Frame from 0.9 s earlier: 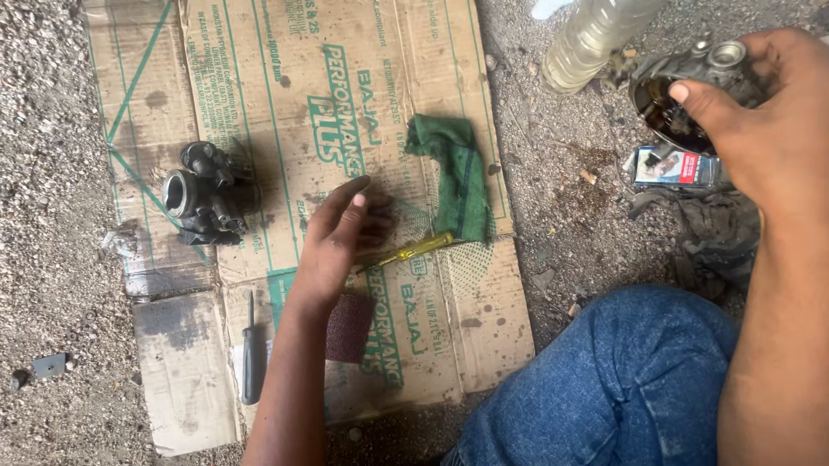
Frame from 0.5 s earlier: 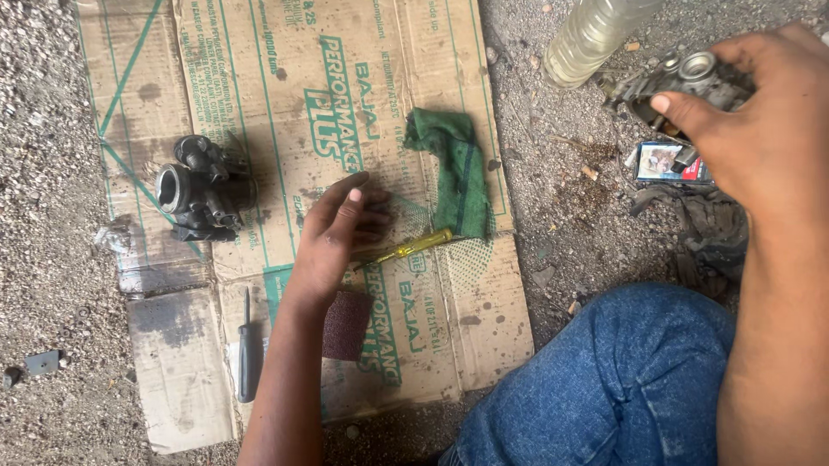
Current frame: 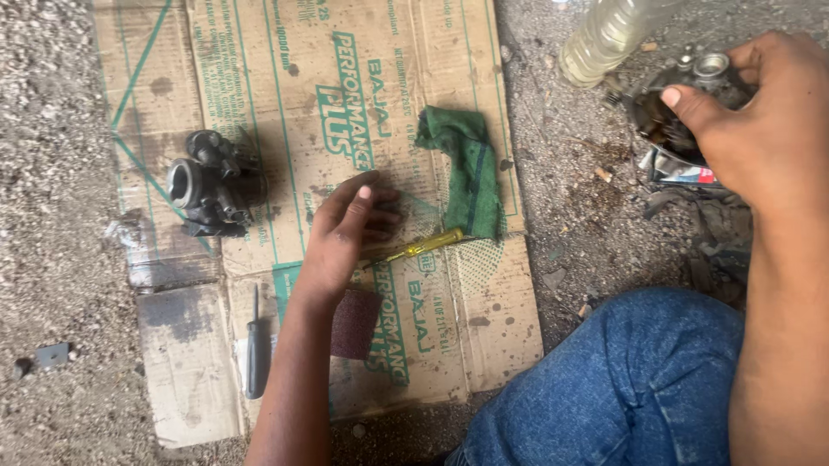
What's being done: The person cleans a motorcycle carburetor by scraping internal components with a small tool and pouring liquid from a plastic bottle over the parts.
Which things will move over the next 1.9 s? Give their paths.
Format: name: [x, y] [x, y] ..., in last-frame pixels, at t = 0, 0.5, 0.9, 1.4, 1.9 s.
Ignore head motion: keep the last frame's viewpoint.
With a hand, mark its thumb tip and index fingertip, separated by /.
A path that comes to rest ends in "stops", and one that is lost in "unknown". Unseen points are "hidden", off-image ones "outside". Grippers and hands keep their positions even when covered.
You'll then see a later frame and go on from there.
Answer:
round metal carburetor bowl: [689, 109] [706, 106] [687, 91] [614, 120] [361, 178]
left hand: [367, 188]/[379, 174] [338, 173]/[364, 156] [352, 175]/[369, 159] [366, 178]/[378, 159] [316, 169]/[305, 160]
right hand: [674, 97]/[724, 80] [700, 99]/[749, 77] [676, 103]/[736, 79] [610, 96]/[646, 76] [413, 143]/[407, 142]

